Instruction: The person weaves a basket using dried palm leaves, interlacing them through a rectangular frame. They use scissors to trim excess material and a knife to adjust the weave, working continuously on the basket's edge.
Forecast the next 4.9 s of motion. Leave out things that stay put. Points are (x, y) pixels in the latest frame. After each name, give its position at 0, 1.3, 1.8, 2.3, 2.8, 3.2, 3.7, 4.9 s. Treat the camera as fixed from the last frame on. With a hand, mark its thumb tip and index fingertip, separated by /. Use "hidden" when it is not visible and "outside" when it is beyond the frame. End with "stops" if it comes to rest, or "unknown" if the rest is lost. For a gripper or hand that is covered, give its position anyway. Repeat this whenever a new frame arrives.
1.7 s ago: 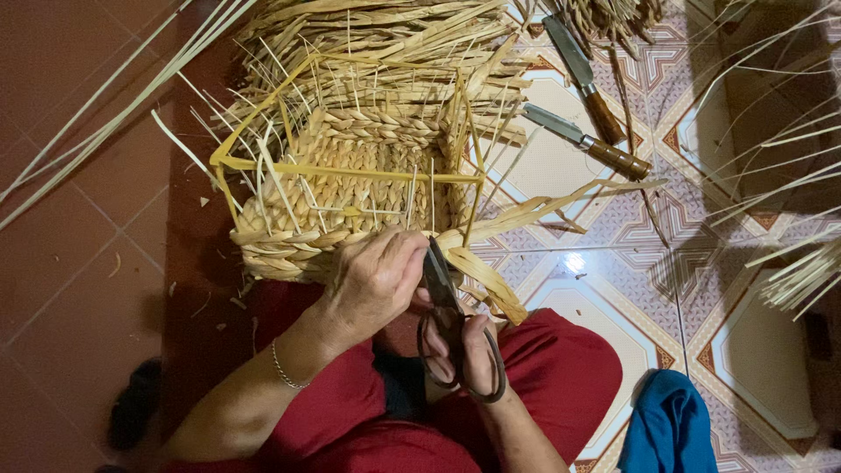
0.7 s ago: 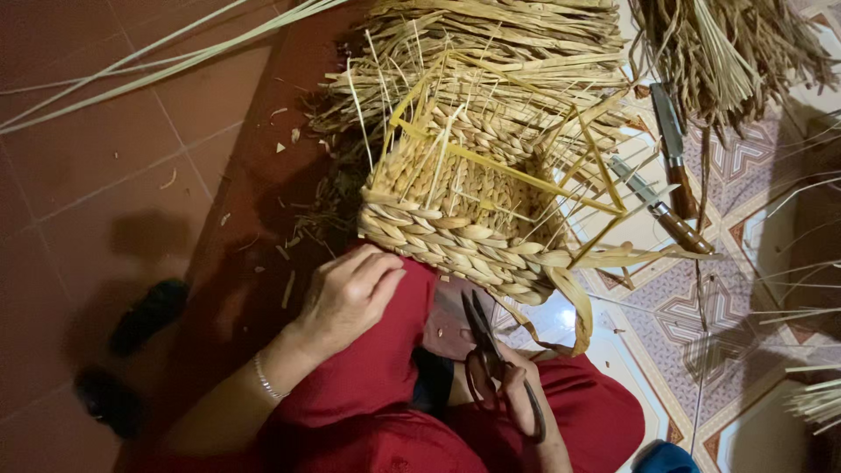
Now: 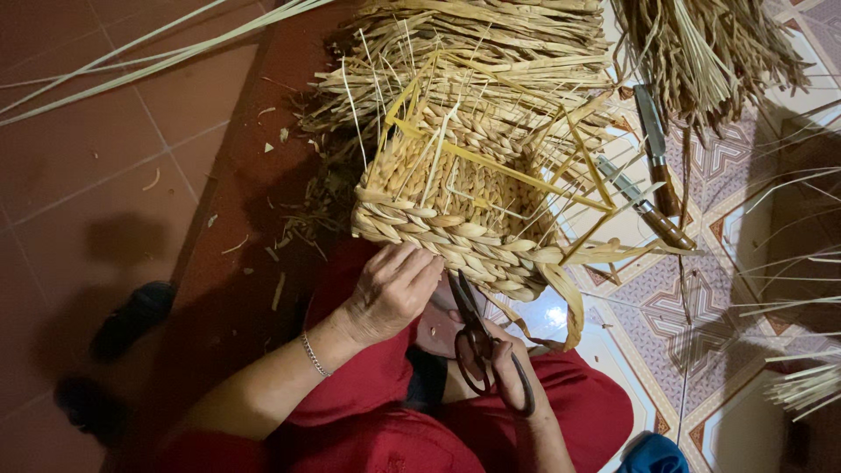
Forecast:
large black metal scissors: (480, 338) (473, 321) (465, 320) (472, 336) (469, 320) (464, 322) (491, 357) (521, 349)
left hand: (431, 273)/(435, 258) (432, 261)/(429, 267) (428, 264)/(427, 265) (432, 263)/(431, 256) (426, 265)/(424, 269) (424, 270)/(419, 271) (440, 305)/(445, 296) (397, 211)/(395, 191)
right hand: (510, 345)/(453, 312) (486, 318)/(462, 298) (474, 312)/(462, 325) (477, 341)/(461, 320) (499, 321)/(438, 304) (472, 315)/(441, 306) (496, 369)/(486, 335) (518, 340)/(497, 336)

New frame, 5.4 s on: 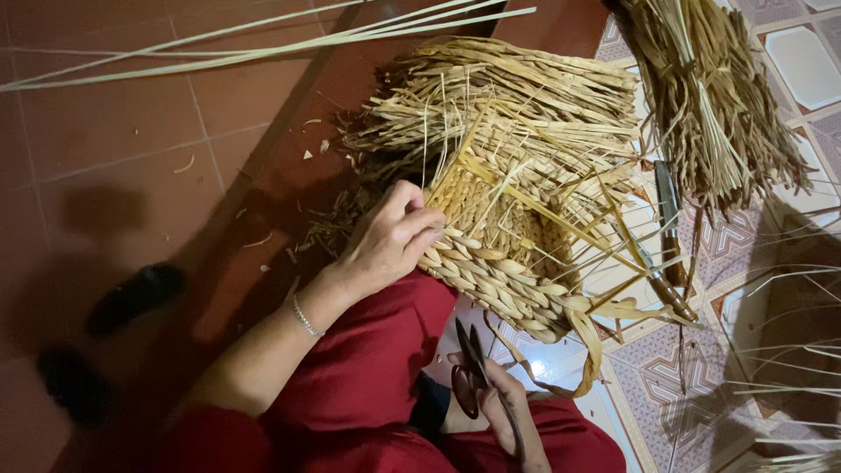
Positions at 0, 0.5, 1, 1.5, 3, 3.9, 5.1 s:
woven palm-leaf basket with yellow frame: (515, 230) (502, 238) (502, 238) (502, 238) (469, 211) (481, 211) (454, 179)
large black metal scissors: (478, 376) (484, 369) (486, 378) (484, 384) (527, 421) (532, 382) (599, 465)
left hand: (440, 229)/(439, 222) (408, 255)/(393, 254) (401, 261)/(399, 264) (401, 259)/(401, 260) (489, 287)/(511, 251) (502, 283)/(532, 268) (491, 207)/(467, 232)
right hand: (491, 387)/(451, 359) (512, 374)/(464, 351) (510, 385)/(464, 367) (503, 392)/(460, 368) (487, 432)/(509, 389) (488, 395)/(510, 352) (589, 439)/(606, 446)

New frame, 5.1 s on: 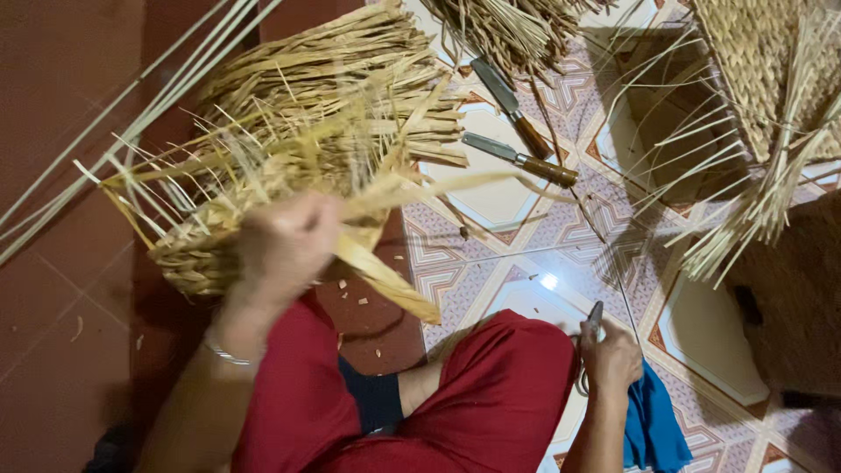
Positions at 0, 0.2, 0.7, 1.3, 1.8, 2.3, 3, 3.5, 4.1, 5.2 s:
woven palm-leaf basket with yellow frame: (282, 197) (322, 186) (403, 227) (433, 216) (425, 220) stops
left hand: (326, 201)/(323, 234) (241, 197)/(248, 218) (287, 227)/(289, 234) (322, 209)/(319, 225) (330, 218)/(327, 225) (339, 246)/(339, 228) (332, 254)/(326, 251) (317, 229)/(313, 227) (327, 228)/(322, 230) (331, 222)/(330, 231)
right hand: (583, 323)/(600, 319) (532, 273)/(536, 261) (511, 261)/(524, 231) (332, 327)/(335, 302) (389, 217)/(405, 226) (389, 226)/(399, 222) (375, 236)/(387, 225) (365, 257)/(389, 259) (338, 262)/(347, 253) (390, 232)/(415, 239)

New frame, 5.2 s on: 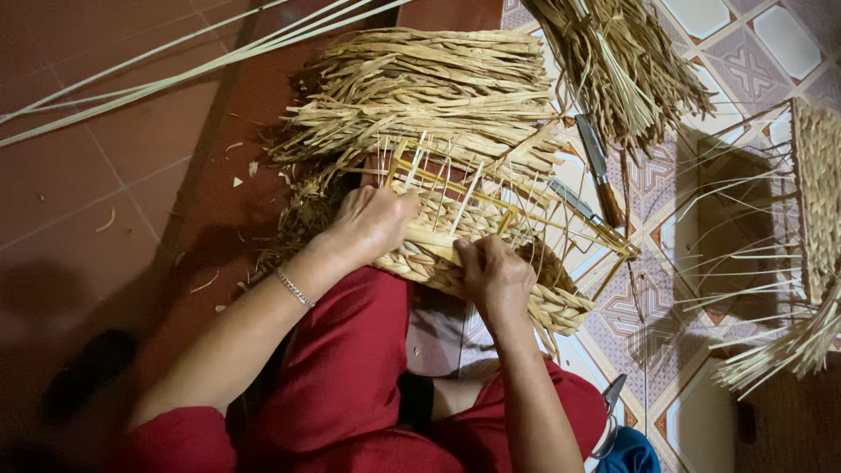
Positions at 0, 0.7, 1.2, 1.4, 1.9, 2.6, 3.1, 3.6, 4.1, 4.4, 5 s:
left hand: (399, 210)/(396, 218) (413, 256)/(424, 233) (407, 240)/(405, 234) (396, 240)/(402, 227) (404, 207)/(412, 188) (409, 260)/(439, 231) (433, 239)/(430, 225) (421, 227)/(417, 221) (427, 216)/(414, 209) (391, 196)/(381, 182) (377, 185)/(365, 191)
right hand: (461, 242)/(481, 257) (453, 240)/(466, 241) (439, 242)/(463, 240) (429, 237)/(461, 251) (443, 264)/(461, 251) (462, 252)/(471, 241) (476, 249)/(477, 243) (444, 250)/(470, 265) (476, 285)/(494, 301) (535, 310)/(555, 322) (560, 296)/(568, 312)

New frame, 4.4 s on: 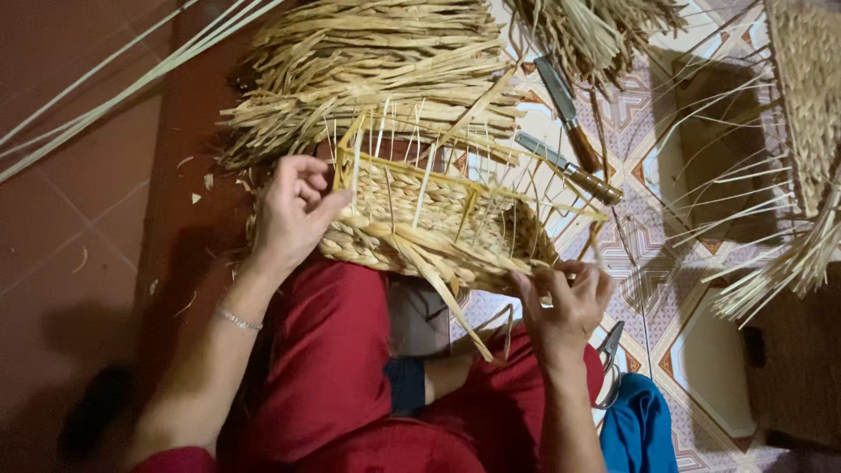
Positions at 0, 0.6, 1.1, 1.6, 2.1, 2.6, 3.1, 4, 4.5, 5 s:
woven palm-leaf basket with yellow frame: (449, 217) (452, 205) (447, 212) (424, 211) (420, 210) (452, 213) (461, 218) (458, 217) (449, 213) (448, 217)
large black metal scissors: (607, 360) (607, 360) (607, 360) (608, 351) (599, 359) (531, 343) (392, 266) (396, 296) (424, 322) (411, 313)
left hand: (347, 187)/(334, 174) (333, 178)/(323, 186) (332, 181)/(322, 188) (297, 199)/(286, 180) (322, 239)/(326, 221) (345, 234)/(339, 223) (347, 227)/(340, 220) (290, 219)/(289, 207) (389, 214)/(389, 180) (383, 201)/(397, 175)
right hand: (519, 276)/(540, 284) (545, 256)/(556, 270) (555, 244)/(571, 272) (596, 328)/(600, 329) (590, 360)/(606, 364) (561, 378)/(528, 308) (429, 291)/(427, 242) (425, 311)/(424, 268) (430, 335)/(436, 314) (403, 344)/(406, 329)

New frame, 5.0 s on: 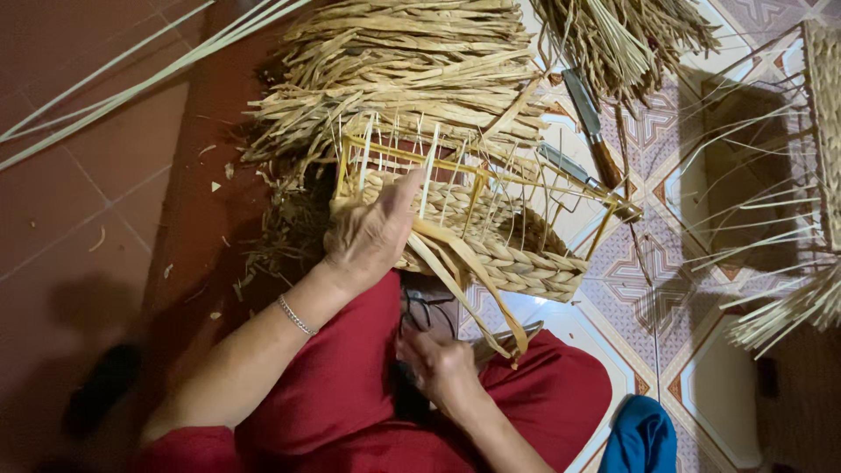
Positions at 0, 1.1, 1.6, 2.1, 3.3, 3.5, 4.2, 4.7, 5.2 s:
woven palm-leaf basket with yellow frame: (467, 223) (465, 219) (464, 220) (457, 216) (455, 219) (453, 217) stops
left hand: (402, 202)/(418, 177) (393, 215)/(423, 212) (413, 263)/(436, 235) (423, 241)/(433, 206) (410, 203)/(416, 194) (410, 203)/(422, 197) (444, 263)/(427, 244) (423, 239)/(425, 239) (428, 210)/(425, 210)
right hand: (409, 346)/(413, 331) (445, 280)/(452, 259) (459, 245)/(460, 233) (504, 225)/(492, 227) (452, 253)/(465, 249) (430, 275)/(457, 265) (490, 228)/(495, 225) (451, 233)/(487, 246) (461, 239)/(491, 248)

